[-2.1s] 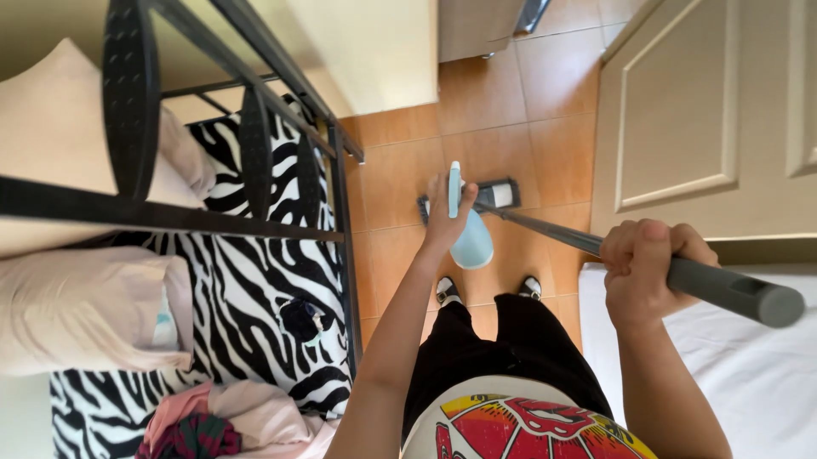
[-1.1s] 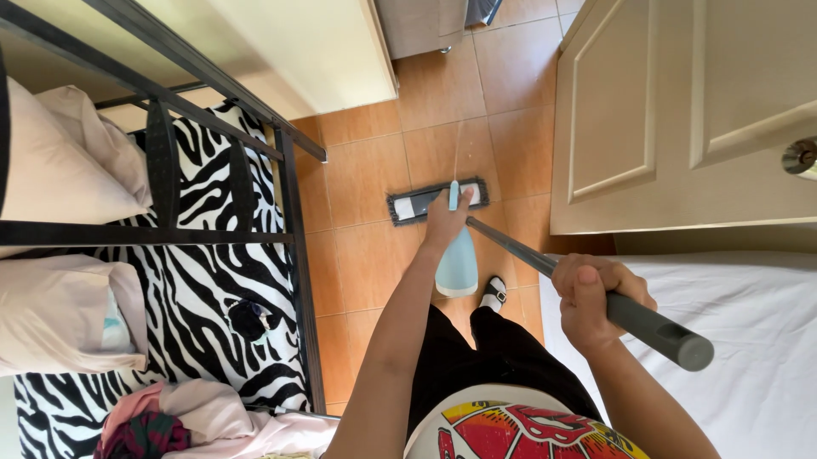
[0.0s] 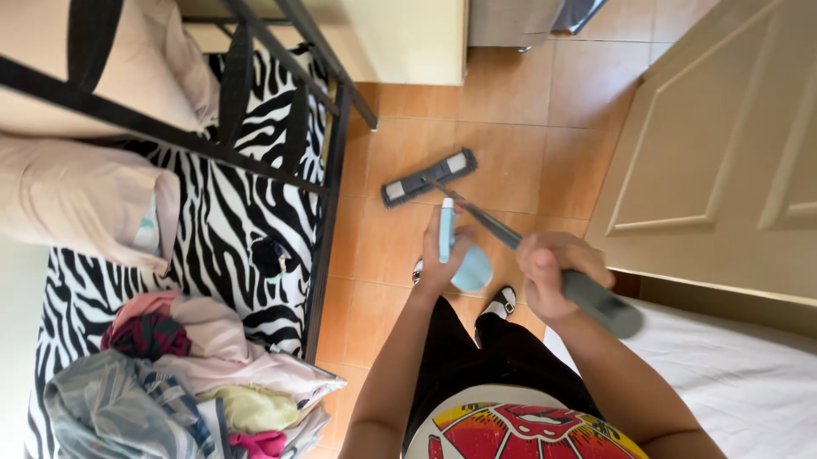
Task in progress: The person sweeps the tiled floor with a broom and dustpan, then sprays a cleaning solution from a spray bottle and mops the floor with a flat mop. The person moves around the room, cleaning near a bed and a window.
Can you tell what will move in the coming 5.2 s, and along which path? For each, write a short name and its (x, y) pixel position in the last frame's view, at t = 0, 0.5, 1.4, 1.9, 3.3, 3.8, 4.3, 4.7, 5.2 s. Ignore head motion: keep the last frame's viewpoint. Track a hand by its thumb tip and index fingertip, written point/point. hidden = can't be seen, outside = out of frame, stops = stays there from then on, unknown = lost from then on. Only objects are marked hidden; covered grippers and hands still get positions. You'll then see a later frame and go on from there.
gray flat mop: (470, 208) (393, 200) (360, 173) (353, 134) (413, 130) (432, 167) (478, 216) (534, 115) (563, 76)
light blue spray bottle: (465, 255) (427, 263) (406, 274) (399, 243) (403, 218) (410, 246) (441, 307) (473, 230) (508, 165)
left hand: (467, 233)/(460, 213) (443, 240)/(425, 231) (419, 242)/(391, 210) (417, 225)/(395, 207) (435, 217)/(423, 194) (405, 262)/(435, 217) (475, 301)/(476, 282) (504, 223)/(507, 191) (539, 166)/(542, 134)
right hand: (540, 252)/(553, 269) (405, 332)/(423, 339) (392, 251)/(406, 276) (371, 255)/(384, 259) (366, 230)/(375, 253) (400, 259)/(405, 284) (430, 329)/(433, 351) (509, 210)/(504, 221) (510, 143)/(502, 163)

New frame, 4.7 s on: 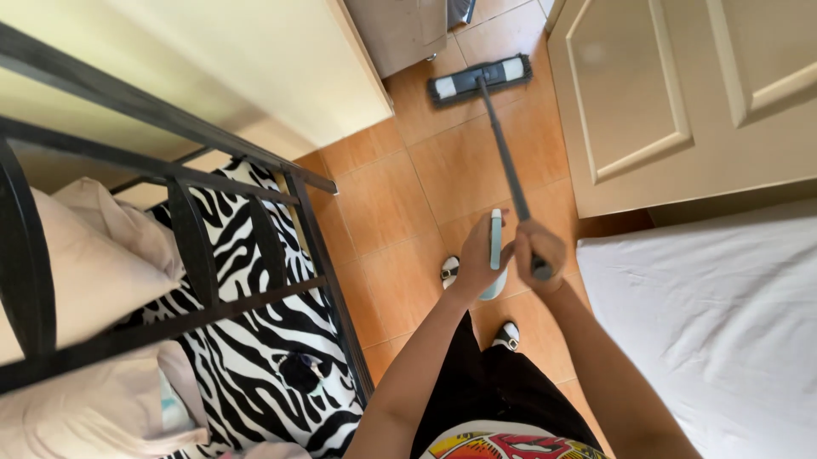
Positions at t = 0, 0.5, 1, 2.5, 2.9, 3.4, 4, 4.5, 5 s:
gray flat mop: (498, 134) (510, 91) (529, 101) (549, 41) (552, 41) (558, 101) (609, 237) (542, 260) (525, 384)
light blue spray bottle: (494, 263) (497, 190) (518, 205) (510, 179) (504, 176) (547, 229) (616, 307) (582, 325) (562, 425)
left hand: (520, 242)/(507, 211) (527, 178)/(514, 146) (549, 204)/(536, 190) (531, 173)/(526, 148) (529, 170)/(519, 137) (570, 221)/(564, 191) (653, 299)/(629, 262) (611, 302)/(582, 282) (600, 412)/(564, 389)
right hand: (522, 232)/(523, 245) (502, 185)/(505, 208) (525, 209)/(535, 235) (562, 174)/(555, 185) (561, 160)/(561, 169) (601, 272)/(608, 277) (761, 451)/(775, 437) (707, 448)/(705, 430) outside

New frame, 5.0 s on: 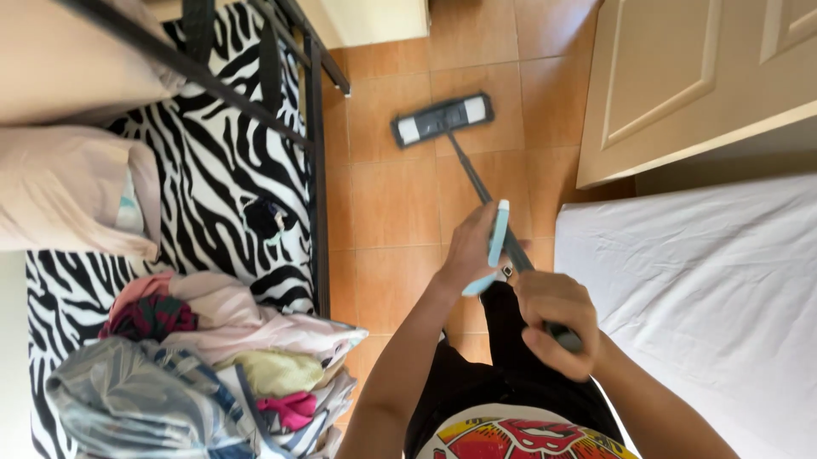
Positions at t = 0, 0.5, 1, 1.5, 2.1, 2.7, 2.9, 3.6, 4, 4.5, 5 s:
gray flat mop: (470, 171) (350, 418) (343, 455) outside outside (435, 429) (406, 362) (393, 415) (360, 311) (475, 458) outside
light blue spray bottle: (490, 255) (397, 370) (391, 375) (407, 394) outside outside (454, 443) outside (402, 390) outside (464, 447)
left hand: (528, 248)/(503, 223) (408, 321)/(396, 311) (398, 319)/(392, 320) (407, 342)/(399, 340) outside (507, 458)/(488, 440) (477, 420)/(454, 406) outside/(453, 456) (415, 369)/(406, 358) outside (495, 410)/(483, 387)
right hand: (528, 334)/(550, 333) outside outside outside outside outside outside outside outside outside outside

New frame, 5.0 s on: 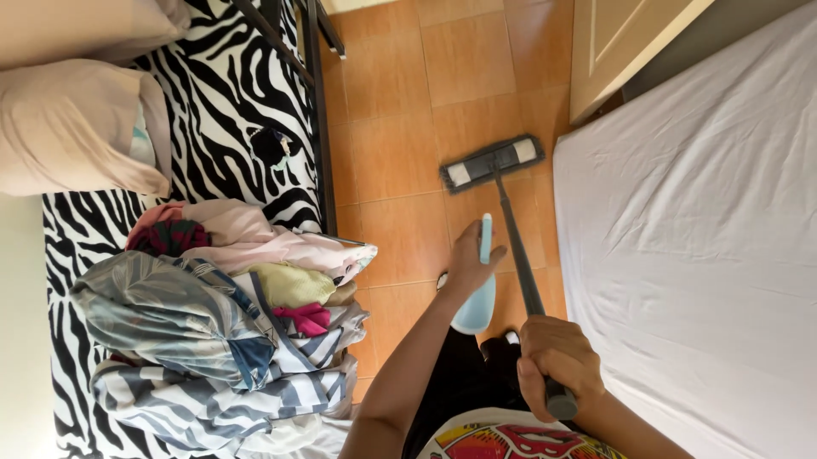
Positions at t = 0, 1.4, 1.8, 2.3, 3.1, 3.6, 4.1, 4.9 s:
gray flat mop: (508, 214) (627, 331) (571, 187) (638, 268) (571, 96) (570, 154) (539, 125) (552, 292)
light blue spray bottle: (476, 288) (522, 343) (517, 332) (551, 315) (501, 267) (511, 255) (506, 275) (532, 395)
left hand: (503, 247)/(490, 230) (553, 298)/(538, 285) (543, 289)/(530, 274) (584, 304)/(570, 272) (528, 238)/(515, 219) (547, 233)/(536, 211) (533, 247)/(520, 226) (551, 356)/(532, 337)
right hand: (519, 353)/(540, 374) outside (578, 303)/(582, 310) (668, 410)/(676, 441) (575, 194)/(572, 208) (719, 303)/(705, 335) (559, 231)/(559, 242) (593, 408)/(600, 410)

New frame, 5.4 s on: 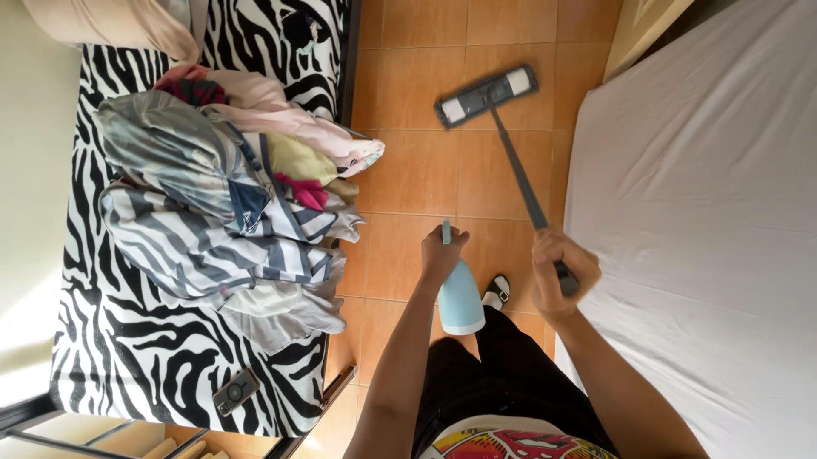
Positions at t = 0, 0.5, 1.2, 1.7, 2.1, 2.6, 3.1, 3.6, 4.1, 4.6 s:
gray flat mop: (508, 145) (441, 330) (387, 442) outside outside (407, 374) (391, 408) (364, 389) (370, 313) outside
light blue spray bottle: (458, 291) (419, 332) (407, 422) outside outside (430, 429) (426, 445) (394, 425) (375, 419) (435, 405)
left hand: (464, 233)/(456, 236) (423, 283)/(415, 279) (431, 381)/(420, 363) outside outside (453, 409)/(444, 393) (440, 415)/(423, 402) (408, 402)/(390, 387) (390, 394)/(375, 378) (464, 357)/(455, 350)
right hand: (539, 250)/(544, 266) outside outside outside outside outside outside outside (396, 394)/(403, 409) outside

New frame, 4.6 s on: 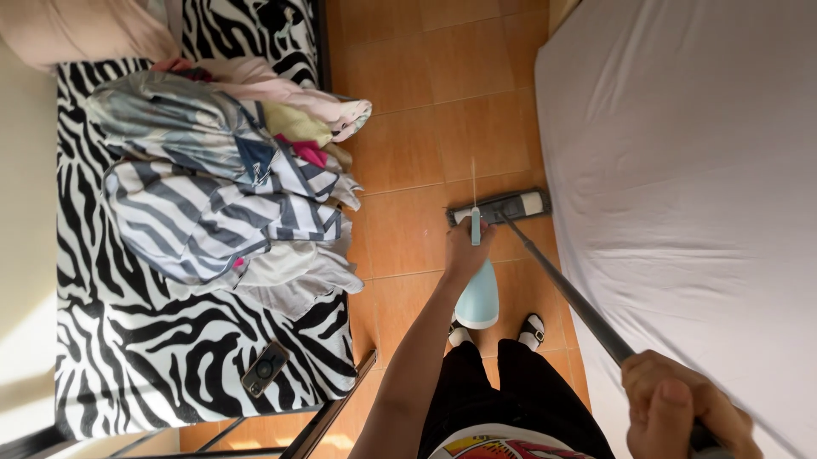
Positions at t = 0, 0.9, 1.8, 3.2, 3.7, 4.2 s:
gray flat mop: (536, 254) (579, 213) (588, 156) (538, 272) (517, 388) outside
light blue spray bottle: (476, 283) (496, 282) (527, 311) (451, 367) (441, 378) outside
left hand: (494, 226)/(483, 228) (512, 231)/(496, 226) (539, 258)/(521, 250) (479, 314)/(468, 313) (462, 327)/(453, 324) outside
right hand: (686, 379)/(655, 413) (705, 378)/(676, 367) (617, 265)/(614, 277) (588, 378)/(590, 409) outside outside

